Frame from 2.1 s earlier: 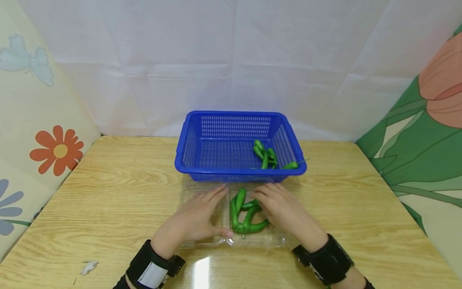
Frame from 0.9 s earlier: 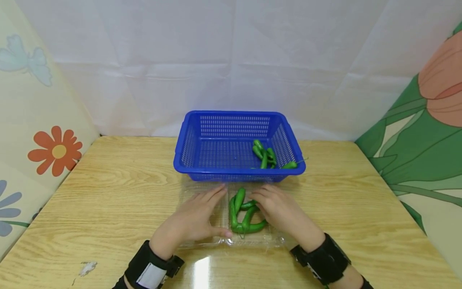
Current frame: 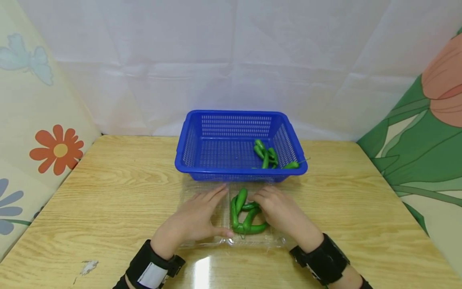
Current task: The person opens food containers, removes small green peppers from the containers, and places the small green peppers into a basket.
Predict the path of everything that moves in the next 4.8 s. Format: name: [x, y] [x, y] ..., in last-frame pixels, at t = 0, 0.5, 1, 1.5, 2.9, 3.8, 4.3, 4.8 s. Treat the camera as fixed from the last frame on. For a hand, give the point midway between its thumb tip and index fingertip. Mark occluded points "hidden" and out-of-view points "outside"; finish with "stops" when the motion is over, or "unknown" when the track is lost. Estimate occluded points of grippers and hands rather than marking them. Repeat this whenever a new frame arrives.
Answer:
small green pepper: [251, 206] [251, 206] [252, 206] [254, 204] [253, 205] [247, 197] [247, 186] [252, 178]
right hand: [266, 202] [267, 204] [268, 206] [268, 202] [262, 203] [261, 197] [264, 191] [270, 185]

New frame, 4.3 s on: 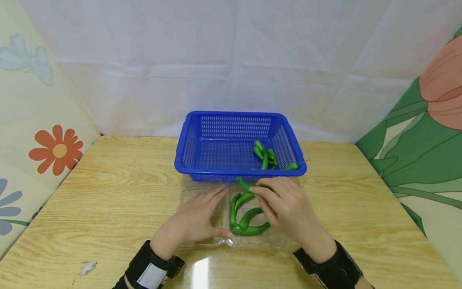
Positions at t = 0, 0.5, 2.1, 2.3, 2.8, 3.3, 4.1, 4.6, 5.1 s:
small green pepper: [246, 187] [251, 179] [270, 171] [273, 171] [274, 169] [279, 167] [280, 166] [271, 168] hidden
right hand: [264, 192] [270, 186] [286, 173] [287, 172] [288, 173] [293, 169] [294, 168] [295, 167] [291, 171]

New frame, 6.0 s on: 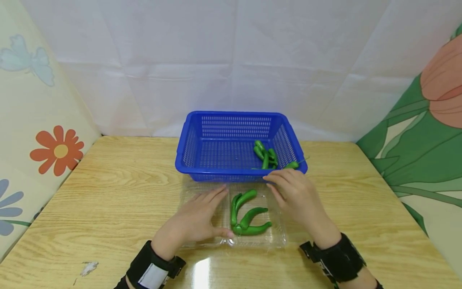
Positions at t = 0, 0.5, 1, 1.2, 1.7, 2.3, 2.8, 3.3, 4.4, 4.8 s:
long curved green pepper: [245, 197] [245, 197] [245, 197] [245, 197] [245, 197] [245, 197] [245, 197] [245, 197] [247, 209] [247, 209]
right hand: [275, 181] [268, 191] [266, 199] [265, 200] [265, 201] [262, 203] [258, 203] [257, 202] [261, 208] [263, 207]

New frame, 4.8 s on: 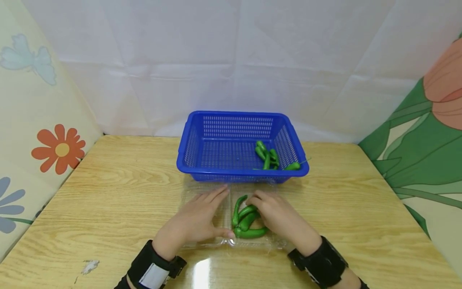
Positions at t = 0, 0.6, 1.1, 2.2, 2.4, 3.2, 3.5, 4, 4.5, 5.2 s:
long curved green pepper: [248, 210] [249, 209] [249, 207] [248, 201] [248, 200] [248, 186] [249, 184] [252, 177] [260, 172] [271, 165]
right hand: [264, 207] [265, 208] [265, 207] [266, 199] [267, 199] [270, 188] [272, 185] [277, 180] [283, 177] [291, 171]

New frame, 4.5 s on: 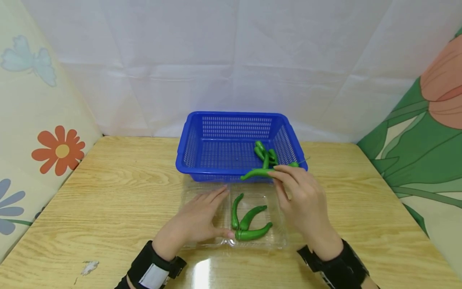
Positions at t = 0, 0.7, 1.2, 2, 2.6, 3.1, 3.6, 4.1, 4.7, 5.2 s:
long curved green pepper: [259, 172] [270, 165] [275, 166] [278, 167] [274, 163] [269, 166] stops
right hand: [282, 177] [289, 171] [292, 170] [291, 171] [290, 171] [288, 173] [279, 178] [272, 186] [268, 192] [266, 196]

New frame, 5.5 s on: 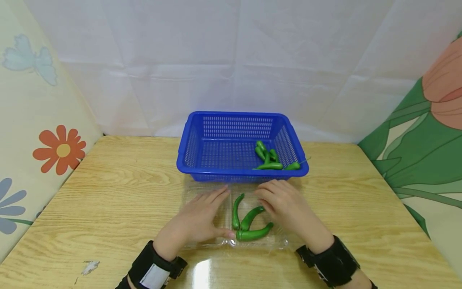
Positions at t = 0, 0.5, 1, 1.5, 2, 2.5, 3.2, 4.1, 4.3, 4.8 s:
right hand: [266, 197] [265, 201] [264, 205] [261, 209] [261, 213] [261, 215] [260, 217] [262, 220] stops

